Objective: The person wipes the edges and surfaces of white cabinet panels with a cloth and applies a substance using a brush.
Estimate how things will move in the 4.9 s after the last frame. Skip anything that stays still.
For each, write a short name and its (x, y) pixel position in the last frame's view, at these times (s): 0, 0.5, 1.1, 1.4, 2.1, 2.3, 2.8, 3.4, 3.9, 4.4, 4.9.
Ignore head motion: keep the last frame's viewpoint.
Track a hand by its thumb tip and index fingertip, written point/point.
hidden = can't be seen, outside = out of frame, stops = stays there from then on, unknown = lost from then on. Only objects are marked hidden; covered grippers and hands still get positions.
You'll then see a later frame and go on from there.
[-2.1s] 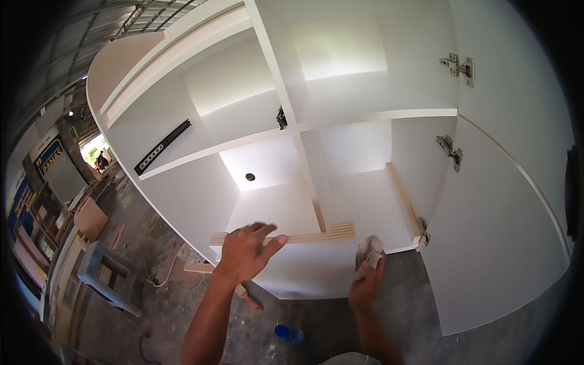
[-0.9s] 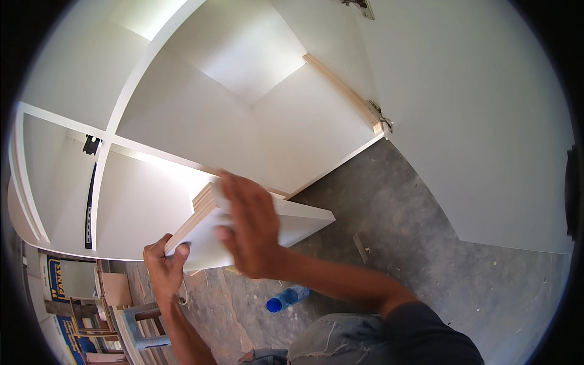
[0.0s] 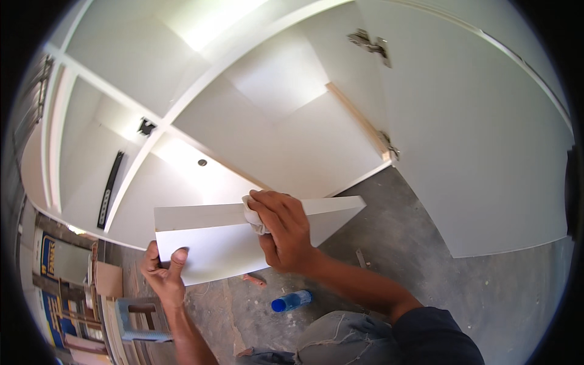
white cabinet panel: (235, 239) (280, 237) (255, 259) (254, 264) (258, 258) (251, 266) (250, 269) (250, 267) (255, 263) (259, 261) (259, 256)
crumpled white cloth: (253, 214) (214, 252) (293, 213) (280, 220) (314, 187) (250, 235) (243, 238) (252, 236) (298, 203) (313, 188) (333, 171)
left hand: (184, 248)/(176, 245) (193, 289)/(192, 285) (198, 298)/(197, 295) (197, 302)/(198, 300) (197, 295)/(196, 289) stops
right hand: (266, 230)/(255, 199) (234, 266)/(214, 244) (302, 224)/(289, 207) (292, 231)/(276, 213) (327, 192)/(314, 179) (265, 244)/(251, 235) (261, 249)/(244, 237) (269, 245)/(251, 232) (308, 212)/(296, 188) (324, 200)/(310, 173) (343, 180)/(332, 167)

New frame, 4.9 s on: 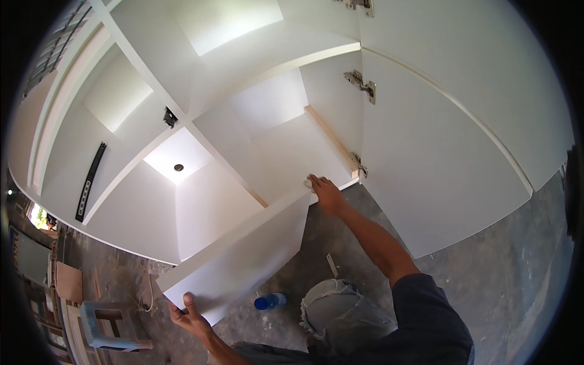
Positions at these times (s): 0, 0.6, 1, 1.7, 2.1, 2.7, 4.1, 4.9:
right hand: (317, 192)/(309, 180) (310, 192)/(314, 188) stops

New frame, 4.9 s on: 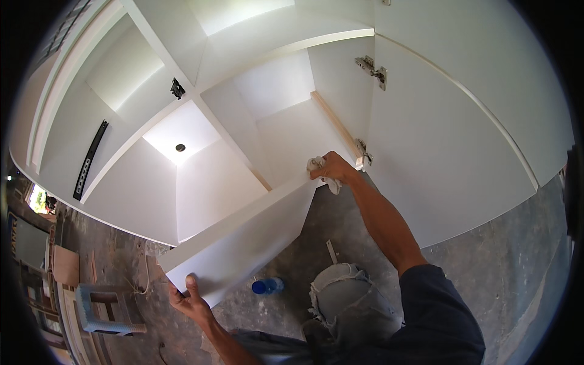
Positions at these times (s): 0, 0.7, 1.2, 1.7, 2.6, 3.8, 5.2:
white cabinet panel: (246, 237) (246, 238) (245, 239) (244, 238) (231, 247) (239, 243) (260, 224)
crumpled white cloth: (319, 168) (320, 167) (318, 169) (316, 167) (247, 219) (268, 198) (210, 257)
left hand: (188, 277)/(181, 270) (189, 276)/(184, 272) (188, 276)/(183, 272) (187, 275)/(184, 272) (187, 278)/(181, 273) (196, 273)/(193, 276) (202, 278)/(196, 279)
right hand: (312, 178)/(317, 172) (313, 178)/(319, 173) (312, 178)/(317, 173) (310, 177)/(315, 173) (258, 233)/(246, 202) (276, 216)/(263, 197) (220, 262)/(203, 251)

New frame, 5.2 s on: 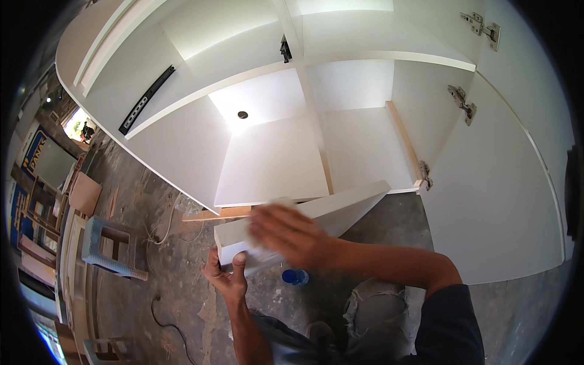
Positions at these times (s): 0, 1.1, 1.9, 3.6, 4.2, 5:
white cabinet panel: (319, 214) (287, 229) (271, 236) (315, 214) (276, 239) (329, 210)
crumpled white cloth: (260, 233) (342, 194) (275, 211) (235, 228) (283, 229) (261, 236)
left hand: (241, 251)/(232, 250) (226, 248)/(218, 240) (226, 246)/(218, 238) (231, 249)/(226, 249) (240, 248)/(232, 251) (241, 246)/(232, 249)
right hand: (269, 240)/(255, 225) (346, 205)/(339, 189) (278, 229)/(268, 212) (254, 240)/(237, 224) (289, 237)/(268, 221) (281, 243)/(260, 233)

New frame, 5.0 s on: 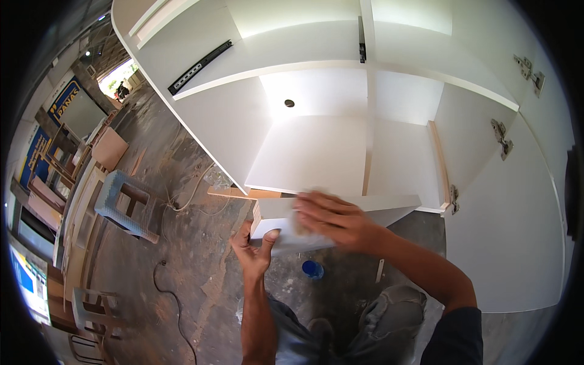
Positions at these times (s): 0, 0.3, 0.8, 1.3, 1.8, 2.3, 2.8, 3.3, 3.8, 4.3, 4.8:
white cabinet panel: (365, 212) (352, 213) (351, 211) (316, 221) (344, 213) (310, 236) (315, 224) (315, 226) (297, 238) (352, 217) (352, 220)
crumpled white cloth: (299, 222) (261, 230) (278, 219) (390, 196) (282, 218) (308, 210) (365, 202) (353, 202) (291, 211) (291, 225) (259, 215)
left hand: (273, 229)/(263, 231) (272, 232)/(265, 232) (272, 227)/(263, 230) (262, 226)/(257, 230) (263, 233)/(256, 232) (260, 231)/(253, 224) (252, 229)/(246, 224) (257, 230)/(250, 221) (258, 230)/(252, 229) (268, 234)/(261, 235) (272, 229)/(263, 230)
right hand: (316, 233)/(300, 219) (281, 238)/(261, 223) (294, 227)/(274, 213) (394, 204)/(390, 188) (286, 228)/(278, 211) (313, 225)/(308, 211) (364, 214)/(359, 201) (351, 215)/(344, 208) (304, 222)/(294, 215) (300, 231)/(290, 222) (284, 199)/(251, 188)

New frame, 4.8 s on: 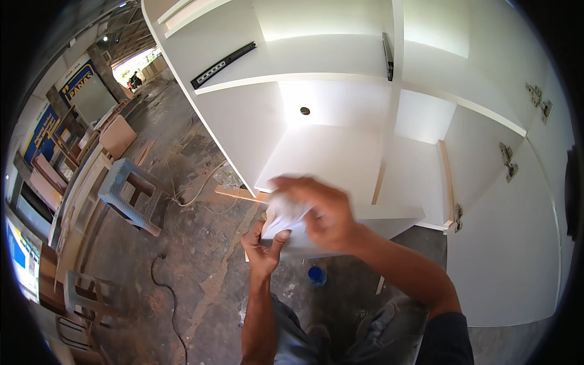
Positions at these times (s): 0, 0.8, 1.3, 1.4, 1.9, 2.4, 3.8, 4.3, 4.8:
white cabinet panel: (365, 228) (326, 236) stops
crumpled white cloth: (283, 214) (338, 228) (338, 230) (286, 219) (332, 229) stops
right hand: (308, 201)/(279, 187) (286, 220)/(285, 212) (286, 220)/(290, 210) (288, 223)/(294, 213) (283, 222)/(288, 212) (281, 222)/(286, 212) stops

